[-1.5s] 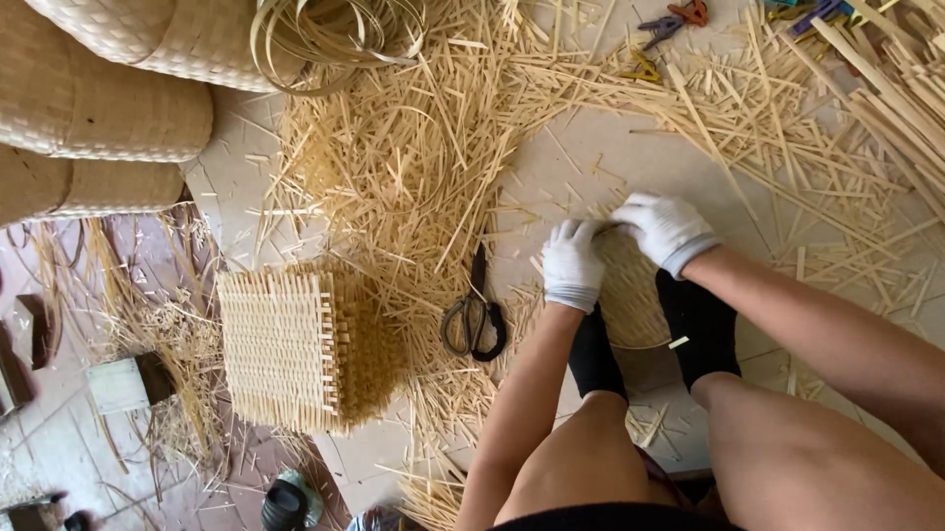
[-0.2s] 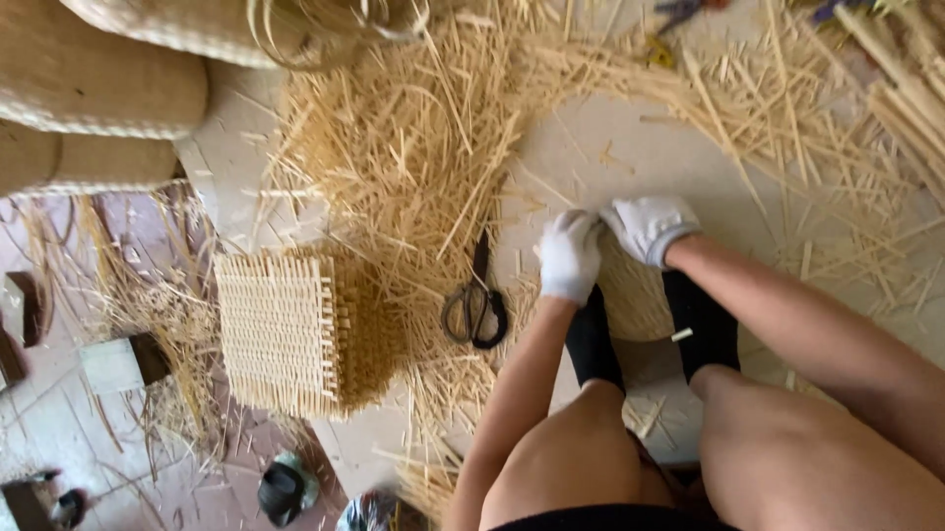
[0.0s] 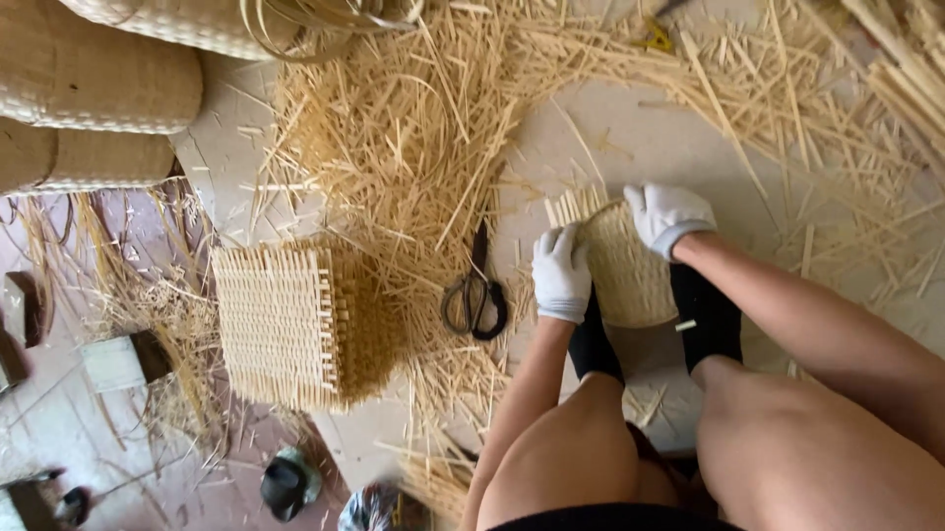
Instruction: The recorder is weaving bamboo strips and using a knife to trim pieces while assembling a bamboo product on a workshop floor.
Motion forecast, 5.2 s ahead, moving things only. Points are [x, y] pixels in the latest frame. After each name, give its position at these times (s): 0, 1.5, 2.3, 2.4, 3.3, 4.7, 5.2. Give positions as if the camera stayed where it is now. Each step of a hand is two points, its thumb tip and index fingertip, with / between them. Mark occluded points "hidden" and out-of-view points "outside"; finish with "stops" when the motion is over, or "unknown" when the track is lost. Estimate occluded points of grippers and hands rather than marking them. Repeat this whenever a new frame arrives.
round woven bamboo tray: [626, 265] [633, 275] [646, 283] [642, 277] [640, 285] [640, 178] [625, 152]
wooden disc mold with block handle: hidden hidden hidden hidden hidden [624, 227] [618, 198]
left hand: [579, 241]/[574, 223] [587, 230]/[582, 218] [574, 258]/[572, 250] [573, 253]/[578, 247] [597, 220]/[590, 215] [599, 290]/[602, 268] [597, 318]/[598, 303]
right hand: [625, 188]/[640, 199] [591, 211]/[606, 214] [555, 245]/[587, 250] [561, 243]/[583, 247] [649, 211]/[649, 196] [671, 269]/[663, 250] [596, 235]/[597, 164]

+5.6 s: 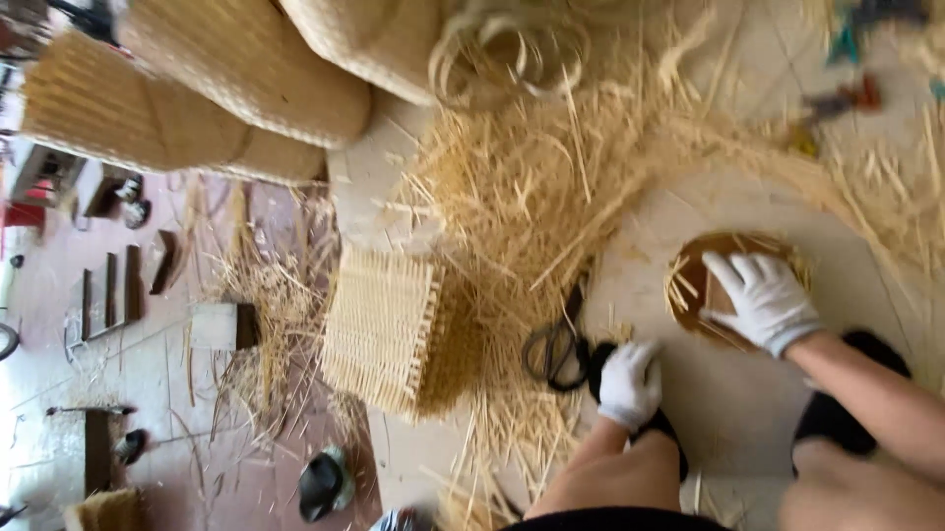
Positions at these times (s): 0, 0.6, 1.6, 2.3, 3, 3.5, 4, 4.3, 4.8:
round woven bamboo tray: [735, 251] [727, 204] [697, 238] [688, 245] [698, 241] [706, 250] [719, 246] [739, 229] [733, 243]
wooden disc mold with block handle: [727, 291] [715, 247] [681, 223] [664, 229] [664, 236] [676, 232] [689, 227] [700, 226] [700, 229]
large black scissors: [561, 339] [561, 339] [587, 330] [622, 310] [622, 315] [620, 314] [641, 310] [637, 320] [654, 315]
left hand: [653, 353]/[660, 338] [649, 351]/[652, 337] [601, 371]/[584, 362] [625, 331]/[613, 319] [627, 340]/[610, 329] [617, 342]/[605, 335] [643, 333]/[630, 311] [634, 344]/[624, 331] [661, 336]/[644, 327]
right hand: [702, 309]/[712, 243] [695, 280]/[704, 215] [720, 246]/[703, 200] [702, 261]/[671, 226] [698, 265]/[692, 194] [704, 278]/[704, 192] [712, 271]/[710, 213] [737, 255]/[739, 173] [743, 268]/[730, 202]

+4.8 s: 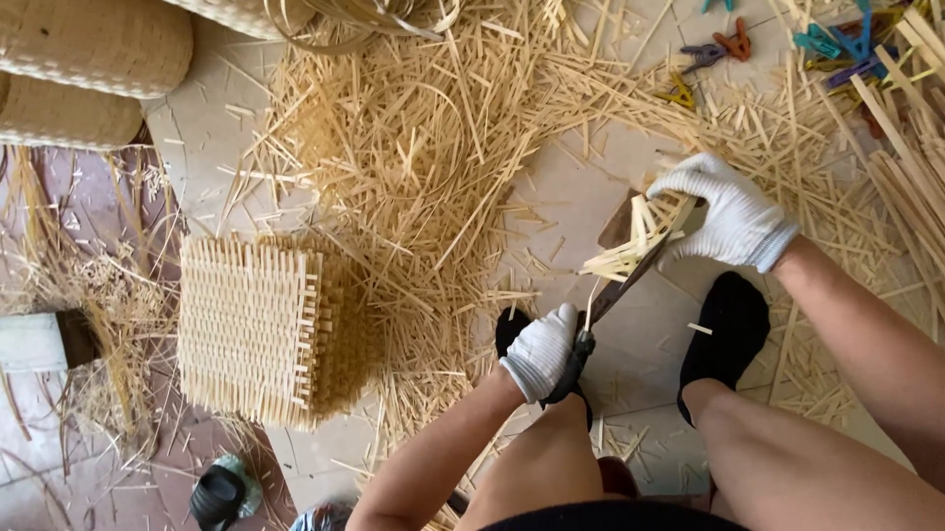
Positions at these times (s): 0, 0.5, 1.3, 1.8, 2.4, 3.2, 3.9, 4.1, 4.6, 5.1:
round woven bamboo tray: [653, 236] [645, 229] [659, 224] [661, 225] [667, 212] [650, 233] [669, 221] [674, 216] [657, 231] [690, 246]
wooden disc mold with block handle: [620, 221] [617, 211] [627, 210] [628, 210] [632, 204] [623, 228] [633, 223] [639, 213] [630, 226] [654, 245]
large black scissors: [588, 327] [584, 324] [597, 314] [597, 318] [587, 321] [584, 338] [582, 332] [576, 336] [580, 332] [481, 317]
left hand: [588, 336]/[569, 326] [585, 331]/[565, 322] [593, 330]/[576, 323] [599, 325]/[581, 314] [588, 336]/[574, 334] [581, 346]/[570, 341] [570, 354]/[568, 331] [578, 331]/[576, 345] [572, 352]/[564, 349] [510, 323]/[506, 317]
right hand: [662, 261]/[649, 193] [643, 263]/[651, 158] [658, 250]/[674, 153] [658, 254]/[654, 168] [663, 253]/[663, 148] [664, 246]/[659, 194] [666, 252]/[664, 169] [668, 251]/[677, 158] [648, 273]/[644, 177] [686, 239]/[713, 159]

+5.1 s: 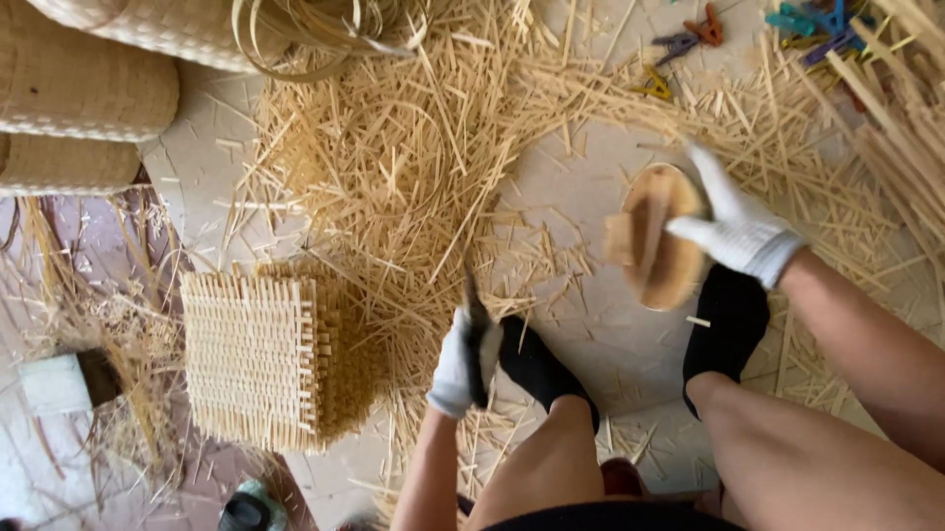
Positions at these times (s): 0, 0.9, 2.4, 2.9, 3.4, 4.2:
round woven bamboo tray: [673, 236] [650, 197] [619, 270] [622, 273] [619, 276] [624, 246]
wooden disc mold with block handle: [638, 237] [653, 214] [626, 297] [620, 301] [623, 303] [634, 283]
large black scissors: [474, 324] [477, 269] [511, 292] stops
left hand: [501, 329]/[497, 323] [473, 288]/[459, 280] [581, 241]/[591, 243] [566, 248]/[572, 246] [577, 245]/[588, 248] [655, 311]/[673, 274]
right hand: [668, 229]/[689, 146] [716, 192]/[700, 169] [619, 235]/[624, 231] [651, 230]/[643, 234] [629, 237]/[630, 251] [637, 227]/[638, 222]

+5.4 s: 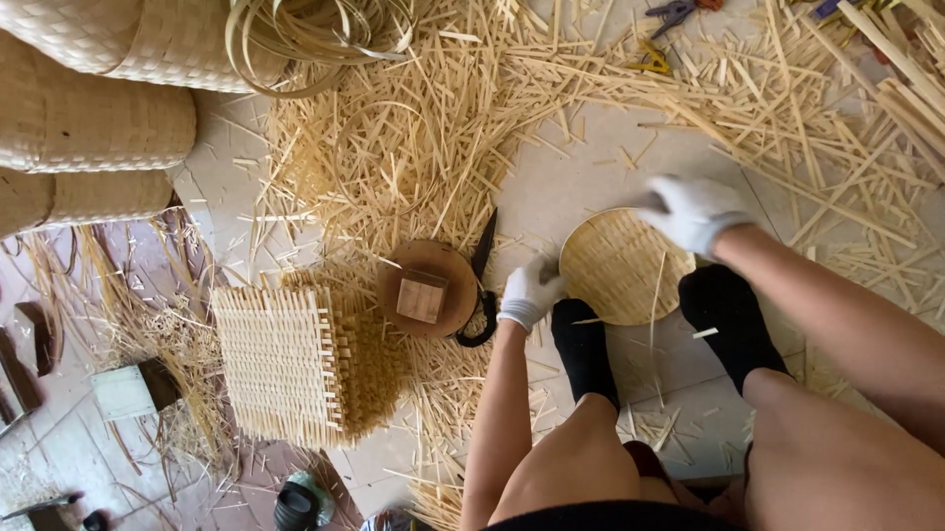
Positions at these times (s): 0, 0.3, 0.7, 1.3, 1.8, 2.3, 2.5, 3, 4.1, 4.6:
round woven bamboo tray: [626, 265] [631, 255] [645, 265] [633, 266] [634, 266] [628, 248] [633, 250] [631, 255] [623, 226] [568, 211]
left hand: [565, 273]/[561, 265] [562, 281]/[557, 276] [590, 247]/[586, 231] [573, 256]/[553, 249] [605, 213]/[601, 208] [560, 233]/[560, 227] [568, 237]/[566, 229] [567, 236]/[569, 228] [587, 273]/[563, 245] [526, 240]/[508, 221]
right hand: [639, 222]/[660, 209] [667, 209]/[670, 195] [600, 219]/[587, 216] [631, 205]/[633, 200] [626, 209]/[629, 198] [648, 192]/[647, 183] [649, 200]/[649, 186] [666, 215]/[673, 210] [667, 231]/[693, 224] [886, 232]/[907, 208]

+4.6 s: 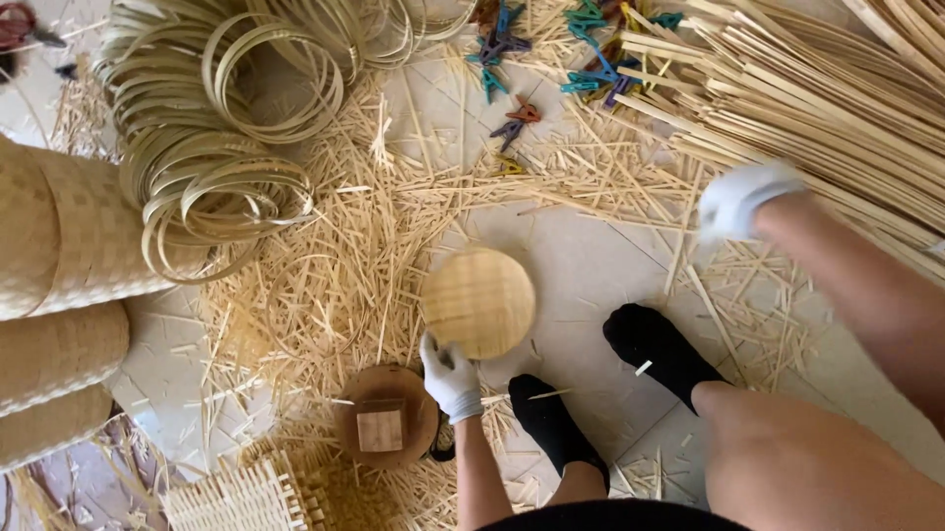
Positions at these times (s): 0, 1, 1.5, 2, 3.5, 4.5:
round woven bamboo tray: [478, 304] [561, 335] [547, 329] [548, 333] stops
long thin bamboo strip: hidden [630, 136] [596, 210] [573, 211] [527, 290] [507, 301]
yellow plastic clip: [509, 165] [509, 165] [509, 165] [509, 165] [509, 165] [521, 290]
left hand: [451, 343]/[430, 331] [505, 343]/[490, 321] [492, 343]/[484, 326] [496, 346]/[487, 329] [506, 313]/[499, 311] [506, 313]/[497, 308]
right hand: [704, 243]/[712, 220] [669, 152]/[672, 129] [545, 273]/[539, 271] [534, 280]/[530, 278] [520, 283]/[522, 272] [513, 300]/[512, 283]

